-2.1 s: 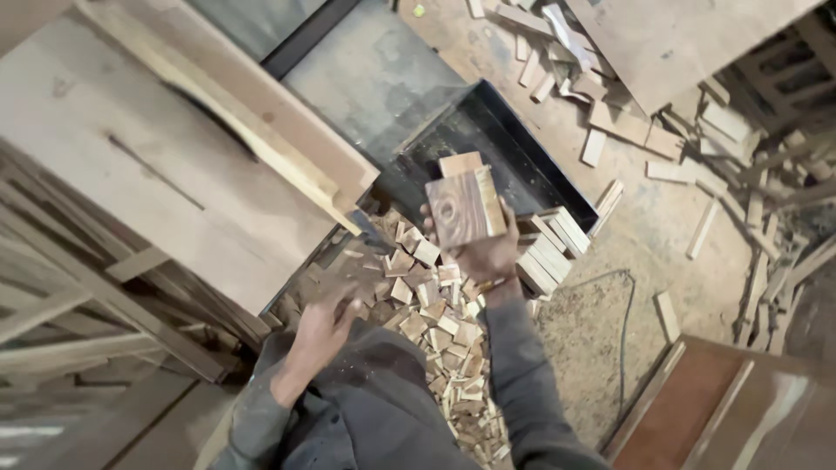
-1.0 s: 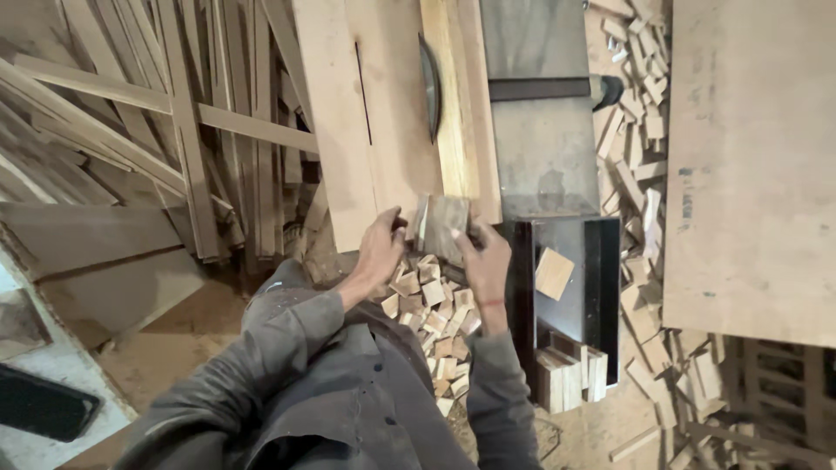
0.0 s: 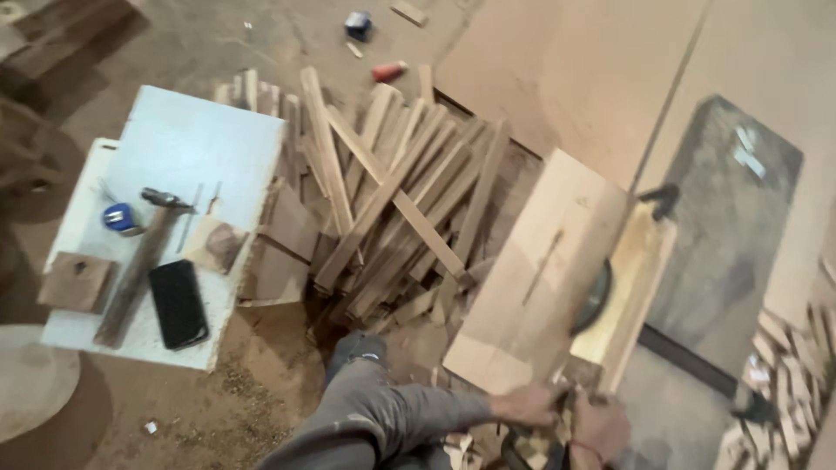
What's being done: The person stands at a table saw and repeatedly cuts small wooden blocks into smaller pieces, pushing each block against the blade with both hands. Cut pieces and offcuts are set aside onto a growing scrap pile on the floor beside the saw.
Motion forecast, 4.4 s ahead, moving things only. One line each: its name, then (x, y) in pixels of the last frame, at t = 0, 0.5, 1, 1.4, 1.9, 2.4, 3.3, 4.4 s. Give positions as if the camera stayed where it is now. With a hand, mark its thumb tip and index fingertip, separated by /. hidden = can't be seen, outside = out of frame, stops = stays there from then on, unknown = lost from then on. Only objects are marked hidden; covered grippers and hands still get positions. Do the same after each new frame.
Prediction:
dark-grained square wooden block: (577, 383) (589, 366) (596, 349) (592, 347) (604, 346) (604, 333) (613, 300) (556, 293)
left hand: (564, 418)/(580, 382) (577, 406)/(590, 359) (591, 383)/(602, 349) (585, 401)/(600, 363) (597, 403)/(601, 350) (594, 393)/(605, 348) (551, 415)/(555, 380) (560, 279)/(554, 264)
right hand: (575, 383)/(595, 393) (593, 374)/(603, 384) (599, 355)/(610, 362) (599, 354)/(612, 360) (608, 343)/(620, 353) (606, 334)/(618, 343) (610, 297)/(626, 306) (532, 461)/(547, 440)

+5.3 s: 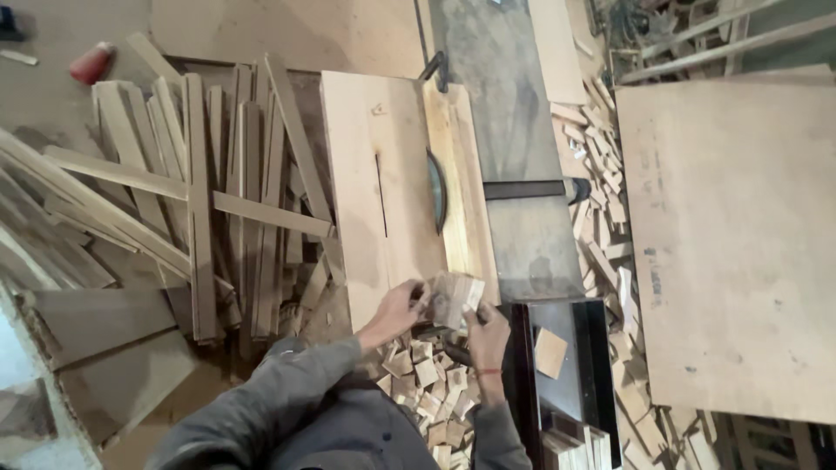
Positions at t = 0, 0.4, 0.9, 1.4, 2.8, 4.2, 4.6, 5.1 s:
dark-grained square wooden block: (455, 299) (461, 272) (462, 263) (461, 233) (462, 199) (422, 214) (427, 293) (419, 221)
left hand: (433, 294)/(431, 282) (465, 296)/(457, 255) (467, 302)/(461, 260) (471, 269)/(458, 224) (480, 256)/(472, 213) (416, 222)/(427, 201) (438, 299)/(437, 291) (425, 228)/(441, 214)
right hand: (465, 307)/(469, 299) (474, 272)/(480, 275) (467, 263)/(475, 265) (470, 230)/(475, 232) (470, 197)/(473, 196) (476, 337)/(477, 318) (486, 335)/(489, 322) (466, 336)/(470, 324)

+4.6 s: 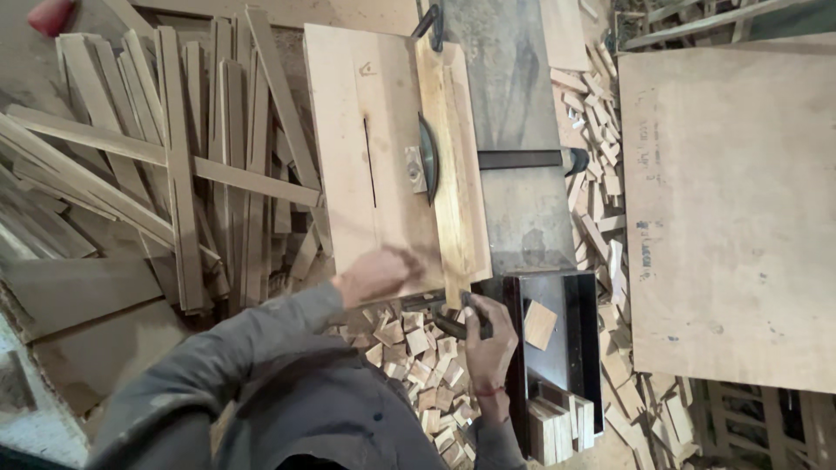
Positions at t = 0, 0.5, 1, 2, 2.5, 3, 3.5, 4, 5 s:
dark-grained square wooden block: (411, 268) (404, 193) (405, 197) (441, 307) (451, 238) (451, 231) (452, 208) (451, 197) (449, 168)
left hand: (423, 274)/(422, 265) (410, 200)/(428, 185) (394, 202)/(411, 184) (435, 299)/(442, 290) (458, 271)/(453, 234) (461, 275)/(456, 234) (469, 249)/(462, 205) (470, 237)/(456, 188) (475, 207)/(465, 167)
right hand: (470, 311)/(474, 298) (450, 312)/(454, 300) (454, 314)/(458, 303) (463, 310)/(466, 293) (459, 234)/(471, 229) (459, 229)/(467, 227) (459, 196)/(465, 193) (455, 186)/(469, 181) (445, 158)/(461, 153)

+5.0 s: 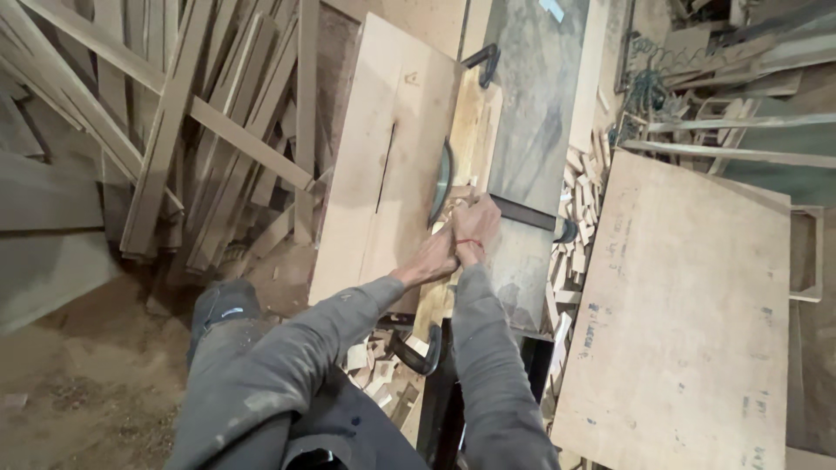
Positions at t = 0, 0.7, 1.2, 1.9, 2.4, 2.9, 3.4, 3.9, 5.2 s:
dark-grained square wooden block: (458, 201) (443, 306) (443, 276) (438, 266) (446, 235) (452, 222) (452, 216) (453, 211) hidden
left hand: (472, 247)/(474, 205) (431, 311)/(421, 305) (425, 305)/(437, 273) (443, 315)/(445, 264) (453, 286)/(454, 233) (461, 274)/(463, 222) (455, 276)/(461, 221) (461, 268)/(466, 211) (343, 365)/(346, 358)
right hand: (457, 190)/(473, 190) (449, 332)/(459, 318) (448, 285)/(457, 281) (445, 273)/(456, 276) (451, 239)/(463, 243) (457, 222)/(468, 227) (462, 213)/(470, 216) (460, 204)/(469, 208) (482, 393)/(491, 389)

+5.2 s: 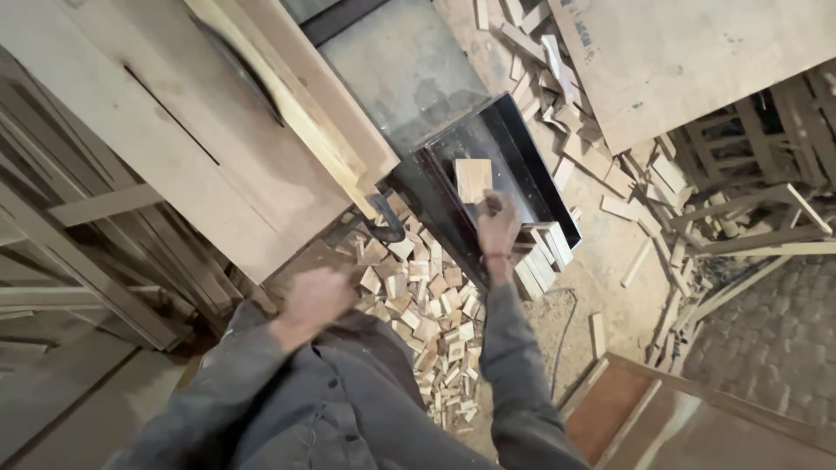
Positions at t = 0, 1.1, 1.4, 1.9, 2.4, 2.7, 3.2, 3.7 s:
light tan square wooden block: (473, 180) (381, 246) (358, 242) (326, 148) (323, 141) (321, 135) (295, 104) (280, 90)
left hand: (344, 288)/(343, 281) (362, 249)/(361, 227) (340, 241)/(339, 224) (344, 177)/(319, 136) (356, 184)/(323, 142) (356, 178)/(322, 138) (331, 143)/(300, 104) (329, 136)/(294, 86)
right hand: (476, 197)/(483, 186) (429, 218)/(376, 232) (379, 240)/(371, 228) (334, 148)/(347, 142) (338, 142)/(351, 138) (338, 136)/(348, 130) (310, 101)/(319, 97) (289, 79)/(300, 73)

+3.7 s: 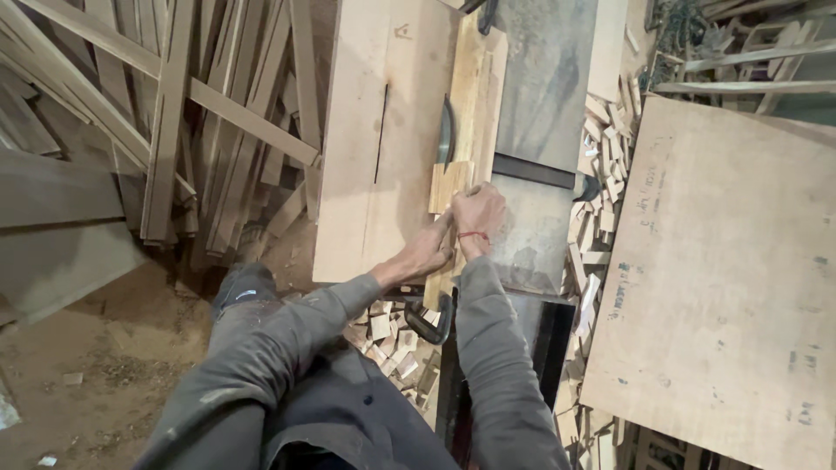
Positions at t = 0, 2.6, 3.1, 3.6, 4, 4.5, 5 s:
light tan square wooden block: (451, 187) hidden hidden hidden (368, 257) (413, 187) (421, 290)

